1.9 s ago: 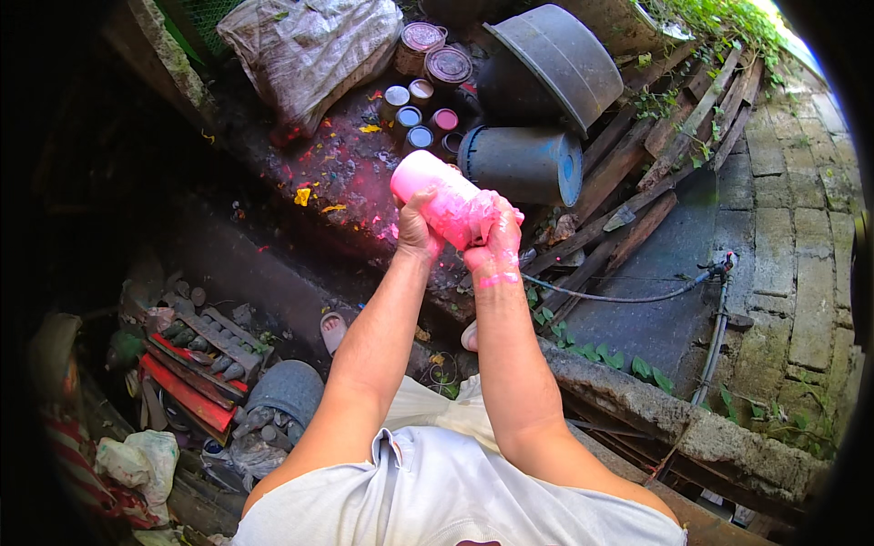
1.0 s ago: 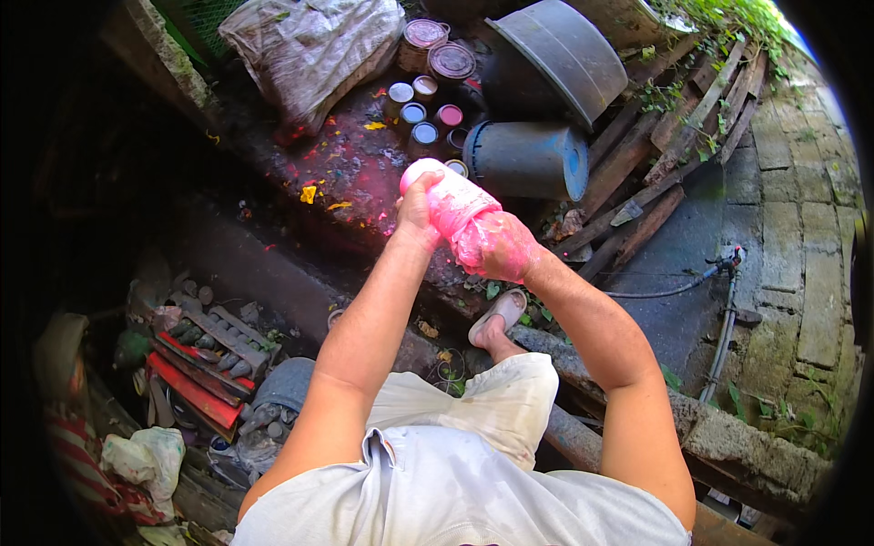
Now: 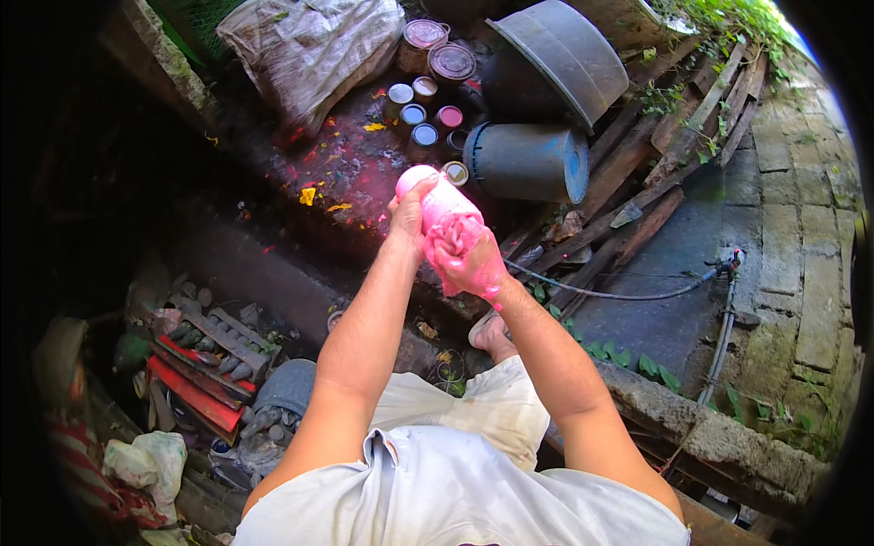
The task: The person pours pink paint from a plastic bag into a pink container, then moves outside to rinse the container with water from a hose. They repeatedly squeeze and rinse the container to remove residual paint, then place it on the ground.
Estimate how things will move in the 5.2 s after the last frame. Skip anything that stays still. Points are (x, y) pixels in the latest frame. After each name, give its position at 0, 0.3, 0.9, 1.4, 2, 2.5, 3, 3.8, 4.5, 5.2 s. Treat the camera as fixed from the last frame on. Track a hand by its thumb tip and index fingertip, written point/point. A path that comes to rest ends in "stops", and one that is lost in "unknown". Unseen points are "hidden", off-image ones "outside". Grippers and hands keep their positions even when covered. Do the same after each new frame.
pink plastic container: (437, 203) (435, 205) (445, 203) (444, 192) (441, 210) (450, 222) (444, 224) (435, 200) (433, 199) (435, 223)
pink paint-soaked rag: (455, 243) (459, 243) (502, 225) (472, 225) (469, 230) (473, 241) (454, 246) hidden hidden hidden
left hand: (431, 179)/(432, 179) (422, 184)/(423, 181) (438, 189)/(436, 171) (436, 182)/(436, 169) (427, 182)/(444, 178) (435, 194)/(445, 190) (436, 199)/(443, 201) (413, 187)/(430, 182) (404, 184)/(427, 175) (424, 197)/(434, 198)
right hand: (437, 241)/(448, 239) (438, 243)/(449, 241) (494, 201)/(492, 201) (442, 216)/(451, 200) (481, 231)/(479, 207) (479, 267)/(468, 260) (429, 236)/(423, 234) (411, 216)/(407, 215) (450, 187)/(436, 170) (417, 228)/(411, 220)

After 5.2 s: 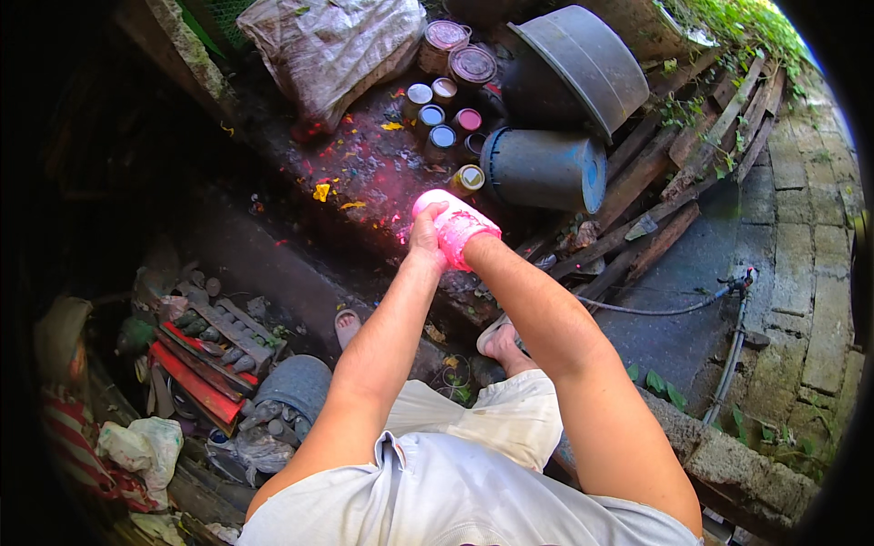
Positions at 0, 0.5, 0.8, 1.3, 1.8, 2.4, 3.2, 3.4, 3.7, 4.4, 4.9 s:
pink plastic container: (455, 227) (463, 220) (458, 220) (456, 236) (461, 224) (418, 191) (382, 135) (381, 122) (391, 144) (455, 195) (467, 195)
pink paint-soaked rag: hidden hidden hidden hidden hidden hidden (503, 176) (519, 190) (508, 197) (511, 220) (511, 220)
left hand: (446, 199)/(456, 201) (444, 196)/(461, 193) (441, 191)/(458, 193) (446, 209)/(454, 214) (444, 202)/(462, 199) (400, 169)/(406, 174) (384, 121)/(342, 141) (392, 115)/(337, 117) (390, 140)/(353, 146) (429, 186)/(434, 195) (458, 182)/(455, 173)
right hand: (436, 230)/(430, 222) (470, 201)/(458, 182) (440, 219)/(434, 213) (446, 218)/(434, 212) (469, 204)/(453, 186) (429, 220)/(419, 210) (499, 177)/(507, 168) (511, 194)/(517, 185) (502, 200)/(509, 194) (470, 205)/(473, 191) (467, 218)/(474, 210)

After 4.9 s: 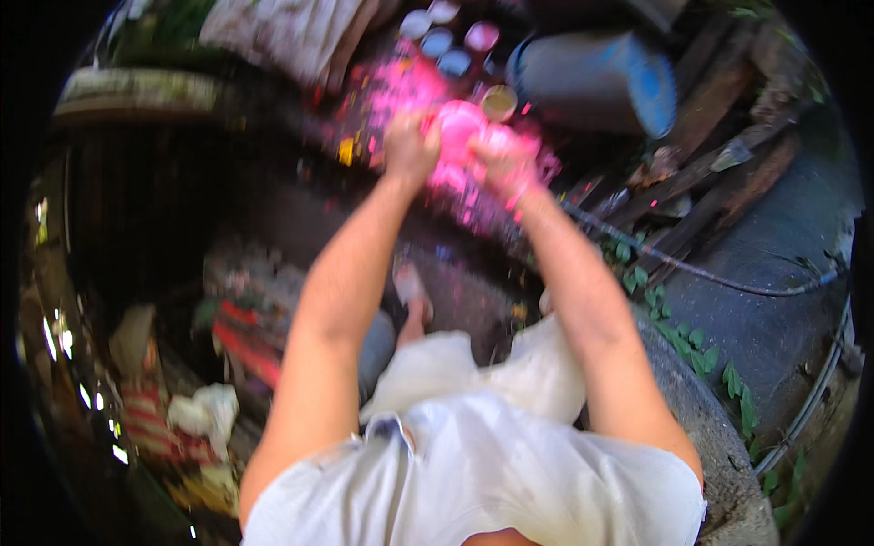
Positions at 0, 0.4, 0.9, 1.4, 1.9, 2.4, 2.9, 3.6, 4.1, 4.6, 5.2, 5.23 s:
pink plastic container: (460, 132) (440, 141) (405, 158) (388, 161) (347, 145) (269, 141) (263, 149) (238, 166) (241, 155) (239, 152) (230, 157) (230, 155)
left hand: (443, 118)/(437, 109) (394, 123)/(380, 127) (372, 149)/(372, 139) (345, 153)/(352, 139) (300, 148)/(338, 134) (278, 101)/(295, 91) (259, 125)/(258, 114) (240, 145)/(224, 144) (246, 143)/(237, 128) (253, 139)/(227, 128) (235, 145)/(224, 127) (234, 144)/(226, 124)
right hand: (469, 160)/(475, 148) (433, 170)/(444, 162) (432, 187)/(437, 176) (417, 199)/(417, 187) (363, 204)/(373, 188) (295, 184)/(309, 118) (322, 128)/(334, 131) (284, 152)/(302, 142) (297, 161)/(302, 153) (294, 174)/(314, 154) (289, 168)/(302, 153) (291, 166)/(302, 153)

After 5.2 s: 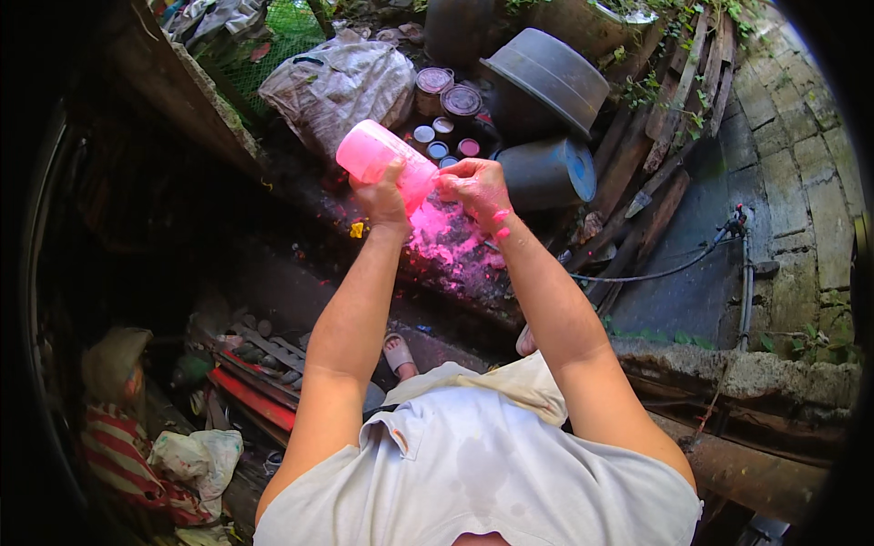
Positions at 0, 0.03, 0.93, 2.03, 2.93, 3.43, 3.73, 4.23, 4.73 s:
pink plastic container: (386, 164) (387, 163) (399, 161) (424, 163) (430, 169) (435, 161) (435, 159) (454, 151) (459, 145)
left hand: (398, 157)/(376, 148) (398, 156)/(378, 146) (394, 144)/(398, 140) (435, 156)/(416, 147) (419, 145)/(439, 145) (421, 139)/(448, 137) (422, 140)/(449, 137) (441, 135)/(468, 135) (451, 130)/(472, 134)
right hand: (438, 176)/(439, 173) (439, 176)/(439, 173) (453, 156)/(453, 153) (457, 160)/(456, 165) (468, 157)/(476, 158) (472, 150)/(487, 155) (478, 146)/(474, 143) (484, 152)/(483, 148) (487, 150)/(485, 151)

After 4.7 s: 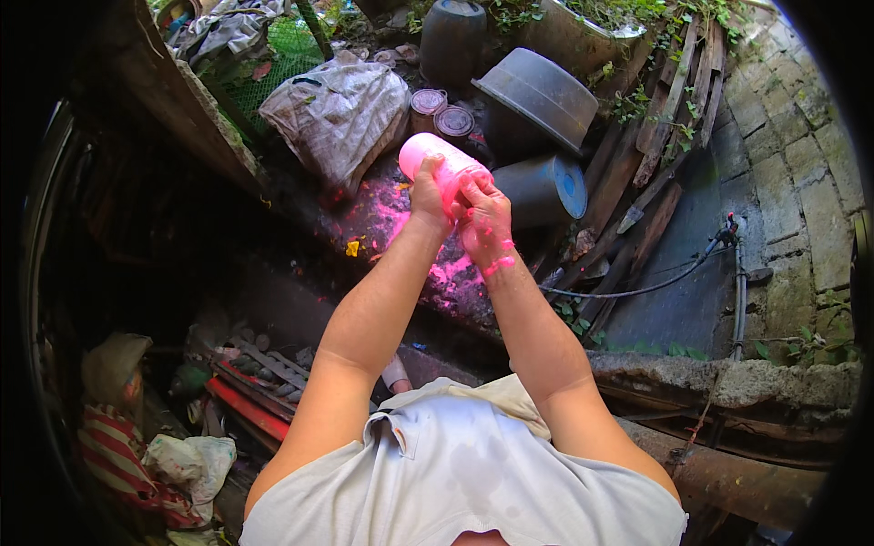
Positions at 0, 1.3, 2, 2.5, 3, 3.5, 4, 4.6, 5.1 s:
pink plastic container: (442, 171) (419, 162) (420, 158) (426, 160) (417, 161) (412, 160) (417, 156) (476, 175) (471, 211)
left hand: (435, 155)/(457, 159) (430, 149)/(398, 158) (417, 156)/(418, 151) (413, 161)/(450, 155) (428, 160)/(402, 142) (421, 168)/(397, 148) (434, 154)/(410, 139) (456, 163)/(465, 156) (452, 200)/(452, 198)
right hand: (468, 174)/(466, 176) (475, 195)/(474, 191) (434, 204)/(429, 211) (472, 162)/(465, 174) (460, 179)/(470, 172) (461, 187)/(459, 184) (494, 164)/(515, 150) (499, 162)/(488, 153) (621, 194)/(625, 191)

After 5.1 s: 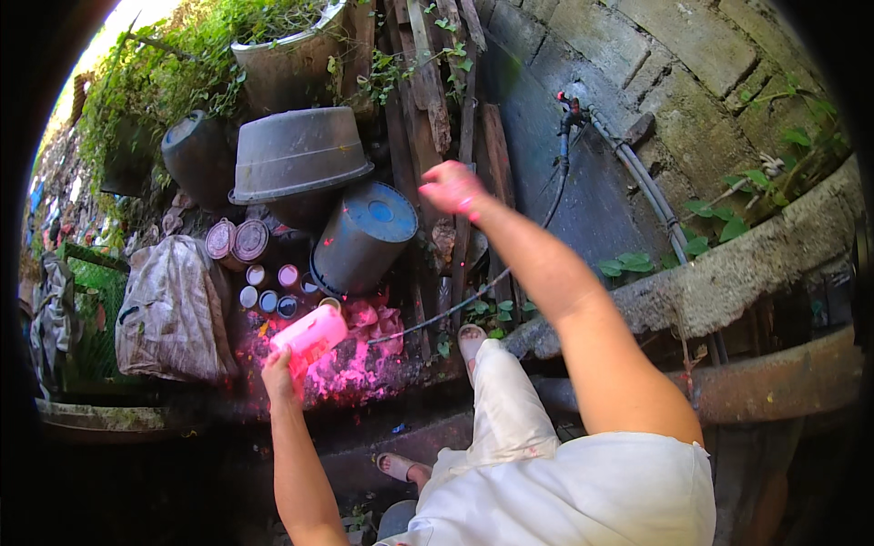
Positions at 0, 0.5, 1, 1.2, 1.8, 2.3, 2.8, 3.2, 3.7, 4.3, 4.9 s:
pink plastic container: (309, 336) (305, 370) (308, 382) (298, 406) (303, 413) (288, 399) (280, 387) (303, 365) (303, 348) (294, 356) (306, 355)
gray water hose: (494, 281) (494, 281) (494, 281) (494, 281) (487, 284) (476, 294) (470, 304) (477, 311) (471, 305) stops
left hand: (285, 345)/(285, 341) (297, 364)/(299, 365) (300, 381)/(301, 379) (296, 398)/(297, 404) (291, 416)/(293, 419) (289, 406)/(283, 407) (288, 383)/(284, 387) (298, 358)/(293, 361) (295, 342)/(293, 345) (295, 356)/(289, 356) (295, 352)/(296, 352)
right hand: (421, 190)/(424, 179) (552, 122)/(552, 116) (578, 119)/(583, 106) (497, 137)/(493, 124) (411, 336)/(405, 324) (417, 341)/(409, 330) (358, 386)/(357, 379) (352, 375)/(339, 363) (364, 367)/(356, 361) (360, 364)/(344, 356) (356, 359)/(339, 353)

